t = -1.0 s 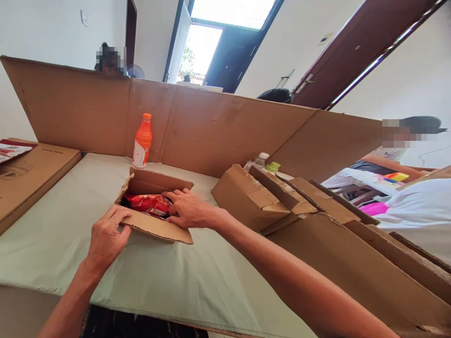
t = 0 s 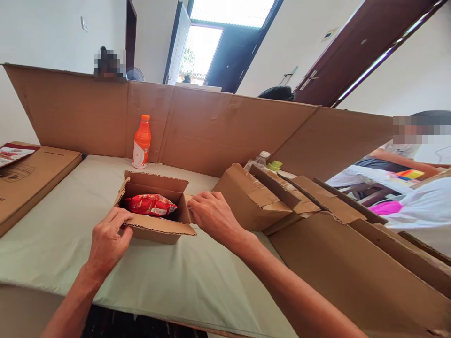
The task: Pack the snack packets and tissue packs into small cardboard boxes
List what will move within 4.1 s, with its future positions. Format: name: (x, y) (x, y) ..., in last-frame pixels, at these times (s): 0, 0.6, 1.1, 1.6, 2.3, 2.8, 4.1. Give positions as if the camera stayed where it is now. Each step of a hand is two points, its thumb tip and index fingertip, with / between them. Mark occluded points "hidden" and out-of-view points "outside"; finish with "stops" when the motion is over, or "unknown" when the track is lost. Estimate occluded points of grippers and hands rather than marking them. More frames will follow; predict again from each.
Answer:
small red snack packet: (151, 205) (147, 207) (143, 206) (145, 207) (140, 205) (139, 206) (147, 205)
left hand: (123, 224)/(134, 219) (122, 229)/(133, 222) (123, 230)/(133, 223) (121, 234)/(132, 225) (122, 230)/(133, 222) (123, 228)/(133, 222) (123, 224)/(134, 217)
right hand: (196, 208)/(192, 213) (170, 217)/(158, 211) (153, 213)/(154, 206) (161, 205)/(163, 211) (158, 207)/(144, 206) (159, 210)/(138, 205) (161, 217)/(151, 218)

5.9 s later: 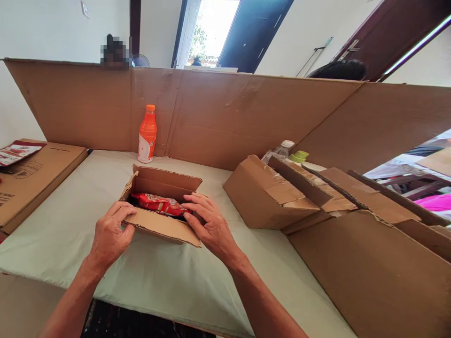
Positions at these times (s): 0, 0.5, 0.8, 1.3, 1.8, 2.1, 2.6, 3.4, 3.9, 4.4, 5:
small taped cardboard box: (163, 209) (164, 208) (163, 209) (165, 208) (165, 208) (164, 208) (162, 206) (154, 201) (240, 255) (324, 257) (327, 264)
left hand: (126, 221)/(137, 213) (126, 220)/(138, 212) (130, 220)/(140, 213) (130, 218)/(140, 212) (124, 210)/(129, 206) (124, 212)/(133, 208) (137, 195)/(132, 180) (132, 201)/(135, 186) (196, 237)/(219, 223) (283, 214)/(303, 209) (180, 264)/(186, 247)
right hand: (186, 213)/(179, 207) (201, 208)/(203, 194) (206, 206)/(205, 196) (206, 209)/(201, 203) (207, 211)/(200, 208) (201, 217)/(194, 198) (210, 212)/(195, 196) (183, 217)/(176, 197) (293, 309)/(298, 269) (360, 294)/(448, 294) outside/(285, 318)

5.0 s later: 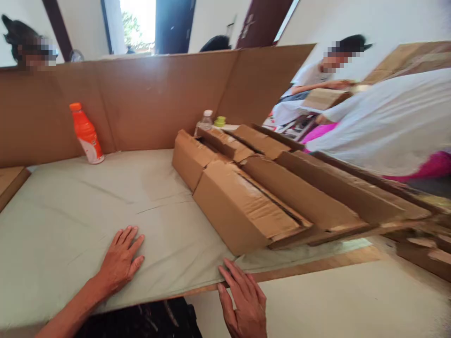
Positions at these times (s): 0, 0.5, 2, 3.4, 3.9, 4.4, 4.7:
small taped cardboard box: (243, 208) (243, 208) (243, 208) (243, 208) (244, 213) (230, 211) (225, 210)
small red snack packet: (96, 209) (96, 209) (96, 209) (96, 209) (96, 209) (96, 209) (234, 194)
left hand: (140, 257)/(145, 239) (132, 334)/(140, 315) (43, 277)/(35, 263) (148, 226)/(160, 207) (222, 188)/(261, 168) (215, 185)/(225, 190) (212, 187)/(220, 194)
right hand: (222, 288)/(219, 267) (146, 292)/(136, 277) (138, 310)/(132, 293) (179, 325)/(163, 300) (322, 261)/(297, 239) (273, 205)/(248, 195) (244, 205)/(240, 197)

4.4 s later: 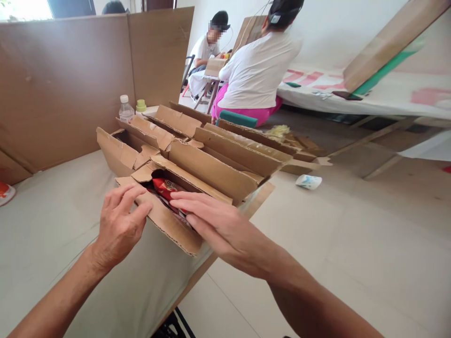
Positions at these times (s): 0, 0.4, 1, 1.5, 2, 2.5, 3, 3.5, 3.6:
small red snack packet: (168, 190) (167, 194) (161, 187) (161, 177) (178, 110) (62, 162) (26, 194) stops
pink and white snack pouch: hidden hidden hidden (164, 194) (166, 162) (38, 177) outside stops
small brown cardboard box: (123, 152) (123, 152) (123, 152) (123, 152) (123, 152) (123, 152) (123, 152) (118, 165) (120, 167)
left hand: (139, 205)/(151, 208) (138, 209)/(148, 213) (141, 208)/(150, 214) (146, 207)/(150, 214) (146, 206)/(151, 211) (99, 269)/(107, 259) (94, 230)/(103, 222) (108, 165)/(120, 163) (107, 168)/(118, 168)
right hand: (191, 216)/(170, 210) (176, 209)/(172, 198) (170, 202)/(171, 206) (176, 191)/(173, 193) (191, 142)/(197, 153) (44, 166)/(40, 171) (110, 140)/(106, 146) (136, 151)/(122, 158) (134, 147)/(123, 154)

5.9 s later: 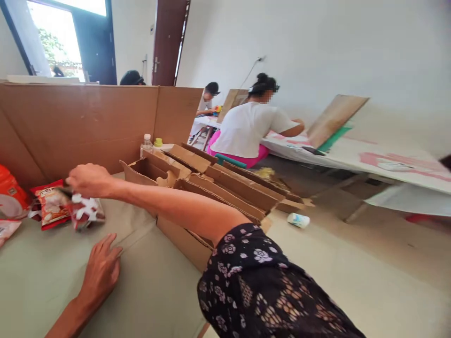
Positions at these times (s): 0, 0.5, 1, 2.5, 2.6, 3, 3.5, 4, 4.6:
large red snack bag: hidden hidden (237, 197) hidden (114, 206) outside hidden hidden hidden
long brown cardboard box: (215, 195) (215, 195) (236, 196) (228, 201) stops
left hand: (113, 254)/(123, 249) (156, 216)/(164, 215) (214, 193)/(223, 200) (146, 269)/(150, 259) (112, 283)/(118, 277) (15, 268)/(7, 253) unknown
right hand: (75, 178)/(79, 186) (230, 170)/(222, 179) (244, 196)/(229, 193) unknown

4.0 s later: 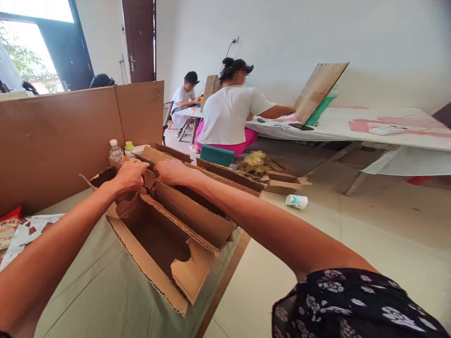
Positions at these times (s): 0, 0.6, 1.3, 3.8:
purple tissue pack: hidden (136, 172) (134, 172) outside
small brown cardboard box: (147, 174) (138, 180) (136, 182) hidden
left hand: (148, 177)/(149, 170) (127, 186)/(141, 187) (136, 190)/(138, 188) (144, 189)/(142, 181)
right hand: (158, 177)/(155, 178) (141, 177)/(143, 171) (135, 182)/(138, 175) (44, 190)/(49, 198)

